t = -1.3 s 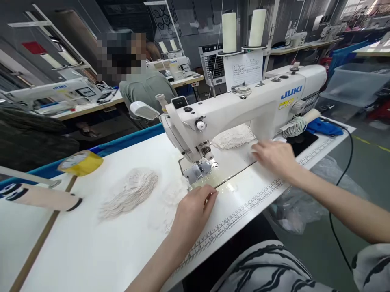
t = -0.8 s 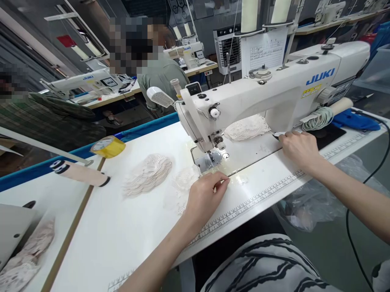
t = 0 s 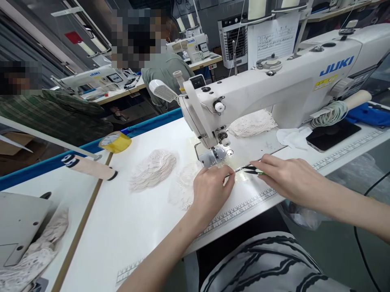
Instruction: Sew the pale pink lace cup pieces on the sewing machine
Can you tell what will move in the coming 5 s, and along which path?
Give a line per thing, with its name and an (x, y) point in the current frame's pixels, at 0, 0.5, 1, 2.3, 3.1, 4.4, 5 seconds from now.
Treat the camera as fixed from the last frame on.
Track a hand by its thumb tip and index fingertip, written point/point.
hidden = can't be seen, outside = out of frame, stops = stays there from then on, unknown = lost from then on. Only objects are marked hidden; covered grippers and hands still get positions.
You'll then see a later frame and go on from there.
green thread snips: (256, 171) (264, 149) hidden (267, 148) stops
left hand: (229, 173)/(232, 177) (221, 172)/(225, 177) (212, 158)/(212, 163) (209, 156)/(210, 159) (207, 155)/(208, 158) (210, 153)/(210, 156) (212, 154)/(212, 154)
right hand: (263, 174)/(252, 166) (264, 152)/(262, 147) (240, 154)/(237, 153) (240, 165)/(239, 172) (221, 161)/(220, 166) (217, 153)/(220, 152) (214, 152)/(220, 152)

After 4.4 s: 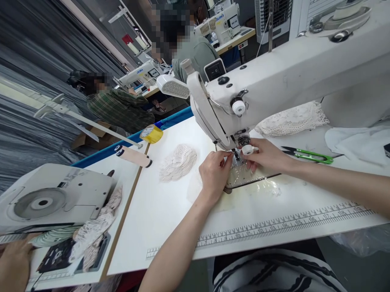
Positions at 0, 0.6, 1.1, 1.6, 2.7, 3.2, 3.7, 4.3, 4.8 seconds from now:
left hand: (230, 154)/(230, 157) (232, 157)/(233, 156) (246, 171)/(251, 166) (238, 166)/(241, 167) (228, 157)/(233, 158) (226, 160)/(231, 164) (227, 159)/(230, 164) (228, 157)/(230, 164) (228, 155)/(231, 155)
right hand: (239, 157)/(242, 154) (235, 154)/(242, 154) (252, 168)/(256, 174) (246, 162)/(247, 165) unknown

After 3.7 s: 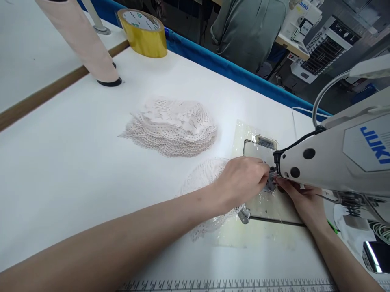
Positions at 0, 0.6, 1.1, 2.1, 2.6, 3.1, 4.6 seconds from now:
pale pink lace cup piece: (206, 193) (206, 193) (206, 193) (206, 193) (206, 193) (206, 193) (253, 217)
left hand: (259, 175)/(260, 183) (262, 174)/(260, 183) (273, 177)/(271, 176) (277, 197)/(272, 190) (289, 193)/(263, 198) (244, 173)/(238, 178) (273, 205)/(272, 204)

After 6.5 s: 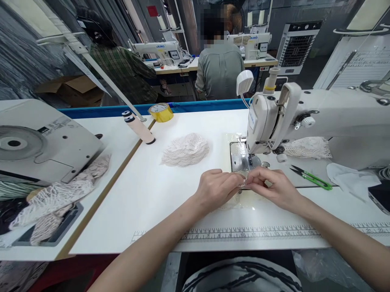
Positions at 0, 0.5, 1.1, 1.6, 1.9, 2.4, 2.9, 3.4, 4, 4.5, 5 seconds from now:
pale pink lace cup piece: (240, 187) (240, 185) (237, 188) (225, 185) (233, 186) (235, 190) (232, 192) (228, 192) (234, 188) (236, 187) (241, 189)
left hand: (241, 179)/(242, 184) (238, 178)/(238, 185) (239, 178)/(238, 185) (239, 171)/(234, 167) (241, 175)/(234, 174) (241, 177)/(233, 183) (240, 179)/(234, 183) (237, 176)/(239, 179) (237, 174)/(238, 177) (239, 175)/(240, 176) (243, 179)/(245, 179)
right hand: (247, 184)/(248, 185) (251, 189)/(247, 177) (252, 190)/(249, 192) (271, 248)/(278, 254) (248, 187)/(245, 180) (247, 180)/(247, 174) (251, 178)/(247, 180) (247, 189)/(244, 194) (247, 183)/(245, 170) (250, 181)/(250, 175) (250, 178)/(246, 176)

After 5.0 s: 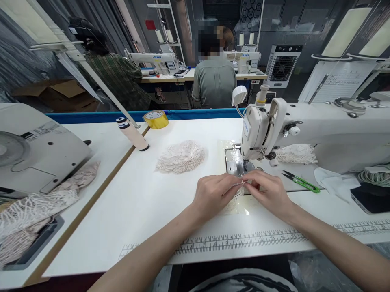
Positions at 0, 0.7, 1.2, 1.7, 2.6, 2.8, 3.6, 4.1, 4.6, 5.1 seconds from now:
pale pink lace cup piece: (238, 193) (238, 194) (241, 193) (238, 195) (243, 197) (242, 197) (239, 201) (240, 201) (233, 209) (241, 184)
left hand: (239, 184)/(241, 184) (240, 184)/(240, 186) (242, 189)/(243, 183) (236, 192)/(246, 182) (242, 194)/(242, 197) (244, 196)/(248, 193) (239, 192)/(243, 194) (237, 191)/(243, 193) (241, 194)/(241, 198) (245, 194)/(249, 185)
right hand: (246, 184)/(242, 182) (247, 183)/(242, 183) (249, 185)/(242, 183) (250, 194)/(247, 200) (255, 196)/(250, 199) (255, 199)/(249, 202) (247, 192)/(248, 193) (249, 193)/(249, 197) (251, 191)/(253, 195) (249, 176)/(250, 180)

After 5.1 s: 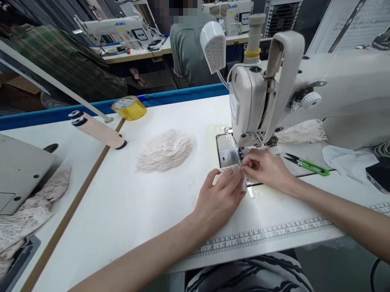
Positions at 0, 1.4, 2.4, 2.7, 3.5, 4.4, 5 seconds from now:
pale pink lace cup piece: (236, 177) (241, 167) (243, 167) (244, 167) (243, 166) (237, 164) (236, 161)
left hand: (242, 188)/(246, 178) (245, 179)/(247, 165) (245, 174)/(246, 160) (245, 175)/(249, 159) (247, 175)/(248, 159) (225, 158)/(237, 161) (239, 160)/(241, 165)
right hand: (246, 166)/(247, 170) (261, 158)/(261, 156) (260, 162)/(250, 159) (260, 162)/(249, 158) (260, 162)/(257, 165) (249, 163)/(245, 165) (250, 156)/(246, 157)

